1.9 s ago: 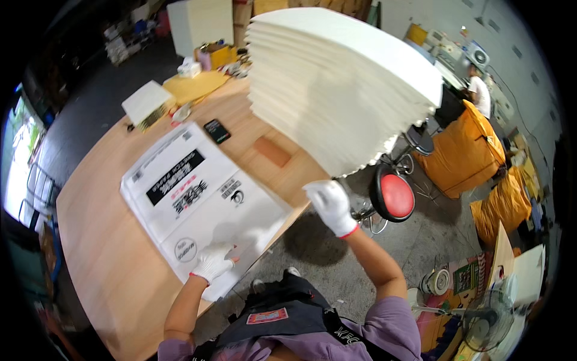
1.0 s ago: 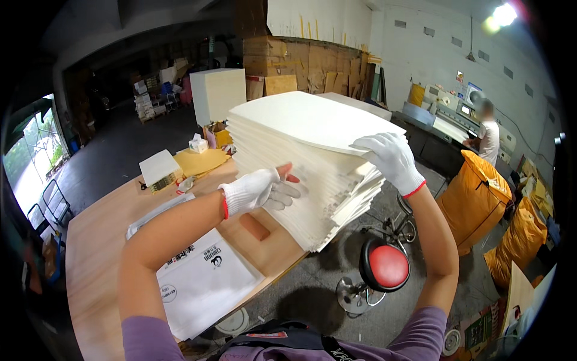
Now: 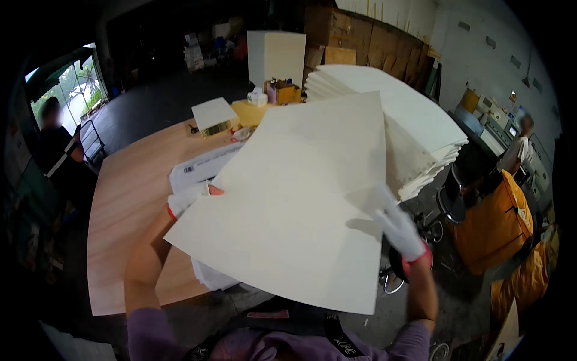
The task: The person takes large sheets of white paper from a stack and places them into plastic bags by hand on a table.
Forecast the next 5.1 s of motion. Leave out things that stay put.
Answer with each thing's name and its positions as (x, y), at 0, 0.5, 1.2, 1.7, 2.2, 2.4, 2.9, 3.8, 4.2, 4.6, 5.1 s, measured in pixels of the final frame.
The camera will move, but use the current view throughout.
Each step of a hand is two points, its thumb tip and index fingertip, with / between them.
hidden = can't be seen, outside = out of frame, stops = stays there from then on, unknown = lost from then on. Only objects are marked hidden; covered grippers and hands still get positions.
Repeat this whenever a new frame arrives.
bundle of white paper sheets: (296, 194) (265, 239) (288, 225) (291, 215) (293, 219) (279, 224) (317, 236) (300, 239) (309, 254) (305, 264) (264, 271)
printed plastic sketch paper bag: (203, 170) (203, 170) (203, 170) (209, 204) (210, 202) (203, 207) (230, 195) (204, 176) (191, 188) (205, 177) (202, 198)
left hand: (217, 194)/(224, 192) (220, 253)/(226, 244) (278, 256)/(277, 241) (255, 248)/(252, 245) (257, 242)/(256, 241) (255, 228)/(256, 224) (237, 186)/(240, 180) (223, 224)/(229, 220) (307, 210)/(315, 208) (269, 251)/(274, 249) (267, 230)/(271, 225)
right hand: (377, 214)/(381, 187) (310, 236)/(304, 233) (294, 225)/(297, 227) (309, 239)/(315, 239) (314, 252)/(318, 248) (302, 258)/(307, 253) (335, 261)/(340, 260) (309, 226)/(306, 231) (296, 243)/(300, 240) (283, 214)/(284, 214) (269, 249)/(268, 237)

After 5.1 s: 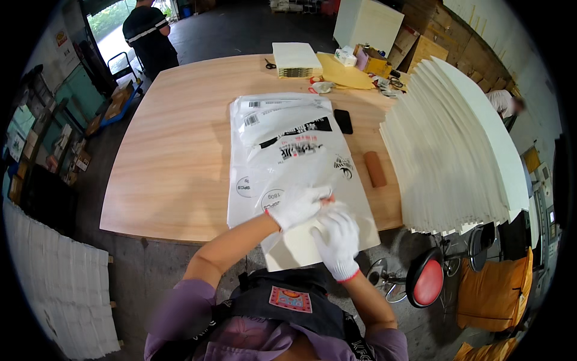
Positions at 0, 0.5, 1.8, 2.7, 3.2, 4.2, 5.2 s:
bundle of white paper sheets: (302, 242) (291, 266) hidden hidden hidden hidden hidden
printed plastic sketch paper bag: (298, 167) (295, 188) (177, 171) (170, 182) stops
bundle of white paper sheets: (489, 117) (489, 117) (489, 117) (489, 117) (502, 142) (416, 166) (343, 195)
left hand: (327, 204)/(332, 201) (236, 252)/(231, 247) (117, 234)/(118, 232) (165, 198)/(157, 186) (370, 174)/(379, 160) (371, 103)/(370, 108) (338, 240)/(336, 212)
right hand: (320, 224)/(324, 212) (352, 257)/(355, 259) (244, 232)/(238, 226) (376, 205)/(378, 192) (505, 212)/(509, 202) (494, 218)/(504, 199) (346, 207)/(346, 206)

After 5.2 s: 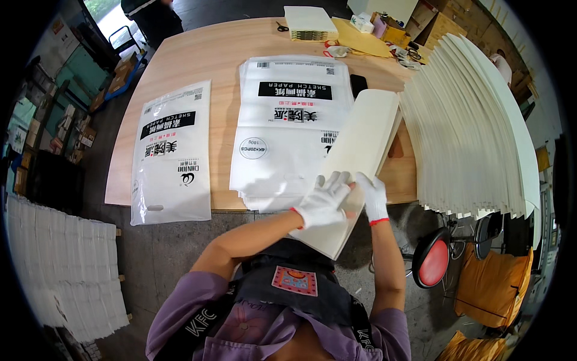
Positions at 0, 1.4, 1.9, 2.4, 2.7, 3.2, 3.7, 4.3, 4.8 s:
bundle of white paper sheets: (356, 162) (362, 205) (316, 220) (294, 231) hidden hidden hidden hidden hidden
printed plastic sketch paper bag: (290, 126) (317, 119) (309, 129) (296, 145) (296, 179) (291, 172) (176, 135) (175, 151) (172, 153)
left hand: (350, 210)/(349, 181) (384, 145)/(391, 140) (331, 186)/(334, 184) (232, 207)/(230, 200) (228, 255)/(231, 256) (242, 245)/(243, 246) (119, 201)/(119, 192) (126, 207)/(118, 204) (264, 123)/(262, 105)
right hand: (359, 176)/(358, 174) (371, 219)/(382, 221) (316, 213)/(324, 202) (355, 221)/(361, 224) (355, 275)/(364, 275) (341, 231)/(336, 227) (242, 186)/(236, 185) (237, 206)/(230, 208) (519, 197)/(531, 188)

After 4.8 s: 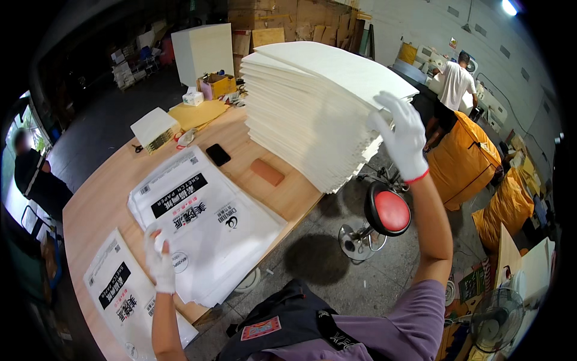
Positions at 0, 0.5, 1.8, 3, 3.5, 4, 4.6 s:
bundle of white paper sheets: (343, 68) (338, 64) (264, 211) (290, 190) (261, 237) (285, 237) (303, 250)
printed plastic sketch paper bag: (206, 221) (206, 221) (206, 221) (203, 224) (187, 215) (183, 223) (190, 207)
left hand: (166, 240)/(157, 228) (308, 111)/(315, 118) (274, 264)/(249, 241) (244, 249)/(239, 246) (196, 217)/(193, 210) (220, 201)/(223, 192) (281, 216)/(288, 203)
right hand: (375, 116)/(379, 99) (378, 89)/(381, 85) (261, 216)/(266, 212) (307, 212)/(311, 208) (293, 252)/(299, 244) (281, 234)/(287, 227) (252, 226)/(246, 217)

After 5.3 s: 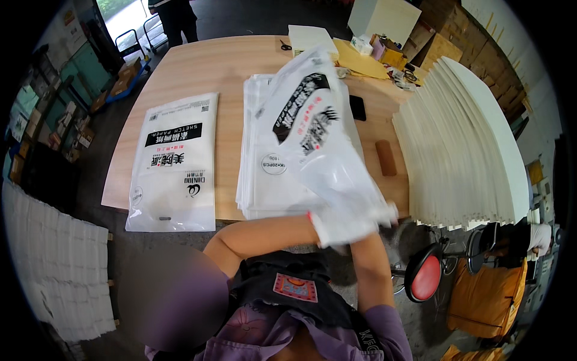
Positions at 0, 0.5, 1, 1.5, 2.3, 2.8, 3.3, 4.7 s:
bundle of white paper sheets: (347, 185) (309, 239) hidden hidden hidden hidden hidden hidden
printed plastic sketch paper bag: (320, 140) (300, 151) (302, 187) (288, 176) (300, 174) (295, 177) (188, 148) (186, 156)
bundle of white paper sheets: (496, 122) (496, 122) (496, 122) (496, 122) (496, 122) (496, 122) (496, 122) (493, 134)
left hand: (369, 220)/(384, 218) (285, 215)/(288, 211) (240, 257)/(237, 256) (210, 222)/(205, 218) (224, 218)/(221, 215) (232, 221)/(231, 221) (120, 205)/(124, 198) (334, 152)/(352, 133)
right hand: (328, 189)/(333, 168) (363, 197)/(361, 179) (357, 278)/(365, 281) (331, 217)/(326, 217) (335, 243)/(331, 243) (337, 235)/(333, 234) (259, 209)/(255, 207) (508, 221)/(513, 208)

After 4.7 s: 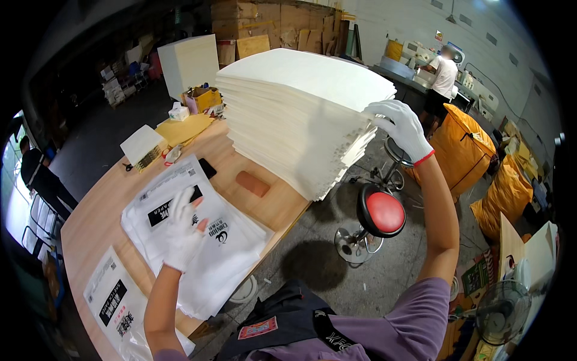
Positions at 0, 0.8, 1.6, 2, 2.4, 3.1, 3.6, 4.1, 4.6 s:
bundle of white paper sheets: (311, 77) (287, 129) (242, 230) (254, 226) (244, 212) (272, 238) (291, 235) (278, 252) (291, 269)
printed plastic sketch paper bag: (203, 235) (203, 235) (203, 235) (203, 235) (182, 245) (177, 220) (212, 189) (188, 220) (193, 215)
left hand: (195, 228)/(191, 205) (220, 127)/(227, 129) (259, 268)/(236, 244) (222, 271)/(211, 260) (220, 255)/(221, 250) (189, 189)/(193, 179) (227, 279)/(228, 277) (214, 260)/(217, 258) (259, 228)/(261, 226)
right hand: (376, 122)/(370, 109) (346, 109)/(340, 80) (234, 234)/(237, 234) (250, 224)/(253, 223) (272, 247)/(274, 238) (287, 252)/(294, 247) (284, 218)/(280, 224) (262, 230)/(263, 232) (229, 239)/(230, 230)

